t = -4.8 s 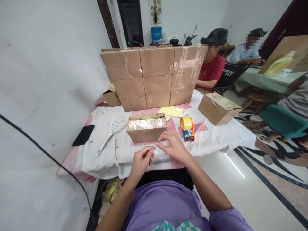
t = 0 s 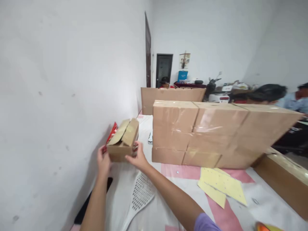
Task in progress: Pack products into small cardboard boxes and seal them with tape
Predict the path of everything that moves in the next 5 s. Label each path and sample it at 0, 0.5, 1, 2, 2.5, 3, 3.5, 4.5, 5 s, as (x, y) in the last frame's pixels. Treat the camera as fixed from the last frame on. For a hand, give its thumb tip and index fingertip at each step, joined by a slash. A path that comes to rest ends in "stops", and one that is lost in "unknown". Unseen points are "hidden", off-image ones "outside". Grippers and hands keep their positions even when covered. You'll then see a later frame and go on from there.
small cardboard box: (123, 141) outside outside outside outside outside outside outside outside
red snack packet: (112, 133) (148, 165) (223, 229) (195, 206) (187, 199) (239, 206) outside outside outside
right hand: (126, 159)/(134, 144) outside outside outside (189, 213)/(183, 195) (241, 210)/(223, 185) unknown

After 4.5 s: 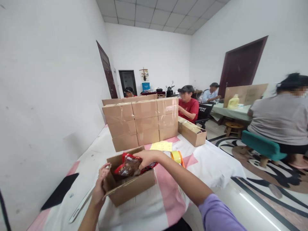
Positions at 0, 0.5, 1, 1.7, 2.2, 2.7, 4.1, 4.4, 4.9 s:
orange and blue tape dispenser: (177, 159) (177, 159) (177, 159) (178, 165) (178, 165) (177, 165) (186, 164) (172, 159) (171, 160)
small cardboard box: (130, 178) (131, 177) (131, 176) (133, 178) (135, 173) (137, 169) (134, 168) stops
left hand: (106, 170)/(109, 171) (113, 173)/(114, 169) (110, 165)/(110, 158) (126, 181)/(129, 169) unknown
right hand: (140, 171)/(131, 165) (139, 157)/(136, 157) (156, 157)/(153, 158) (177, 159)/(177, 157) (176, 160)/(178, 158) (175, 159)/(174, 160) (195, 152)/(188, 157) (169, 152)/(171, 152) (139, 179)/(141, 176)

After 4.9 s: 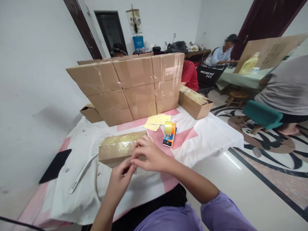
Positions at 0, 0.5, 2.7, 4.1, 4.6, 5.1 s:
small cardboard box: (123, 148) (123, 148) (218, 122) hidden (199, 104) (199, 104)
small cardboard box: (91, 114) (91, 114) (91, 114) hidden (67, 111) (121, 145)
strip of clear tape: (132, 162) (120, 153) hidden hidden hidden hidden
left hand: (136, 164)/(137, 159) (116, 160)/(110, 157) (179, 126)/(179, 118) unknown
right hand: (130, 166)/(133, 161) (121, 144)/(127, 147) (221, 129)/(248, 118) unknown

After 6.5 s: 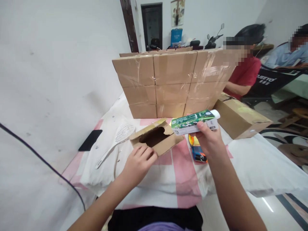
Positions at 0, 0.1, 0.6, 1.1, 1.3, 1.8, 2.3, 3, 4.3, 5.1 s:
orange and blue tape dispenser: (197, 149) (197, 149) (197, 149) (197, 149) (197, 149) (197, 149) (197, 149) (197, 149) (197, 146) (174, 179)
small cardboard box: (156, 139) (156, 140) (147, 141) (145, 140) (147, 141) (146, 141) (144, 140) (144, 140) (154, 140) (152, 140)
green and white drink carton: (194, 122) (187, 123) (154, 130) (143, 139) (146, 140) (147, 146) (143, 146) (143, 138) hidden hidden
left hand: (151, 156)/(154, 155) (156, 165)/(155, 158) (142, 152)/(141, 152) (132, 147)/(136, 140) (131, 147)/(135, 140) (130, 150)/(134, 144) (130, 150)/(133, 143) (132, 165)/(112, 136) (149, 145)/(148, 133) (170, 165)/(172, 146)
right hand: (195, 122)/(196, 120) (186, 124)/(191, 119) (162, 141)/(149, 125) (153, 142)/(143, 141) (155, 143)/(146, 143) (154, 147)/(145, 146) (147, 147)/(138, 146) (152, 135)/(146, 132) (195, 142)/(195, 140) (184, 173)/(170, 164)

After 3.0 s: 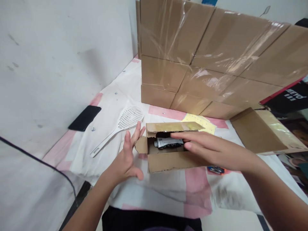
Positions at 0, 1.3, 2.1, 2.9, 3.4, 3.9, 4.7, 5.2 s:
orange and blue tape dispenser: (217, 168) (221, 159) (206, 208) (208, 187) (225, 182) (223, 171) (221, 157) (221, 157)
small cardboard box: (173, 148) (172, 141) (172, 141) (172, 141) (172, 141) (172, 141) (172, 141) (175, 141)
strip of clear tape: hidden hidden hidden hidden hidden (157, 190) (182, 162) (170, 130)
left hand: (151, 178)/(128, 133) (166, 146)/(167, 130) (205, 190)/(203, 159) (204, 200)/(196, 197) (214, 212)/(201, 211) (161, 182)/(159, 179) (179, 167)/(161, 138) (168, 146)/(172, 132)
right hand: (186, 144)/(174, 135) (220, 154)/(216, 149) (226, 208)/(197, 182) (227, 190)/(203, 184) (254, 177)/(225, 172) unknown

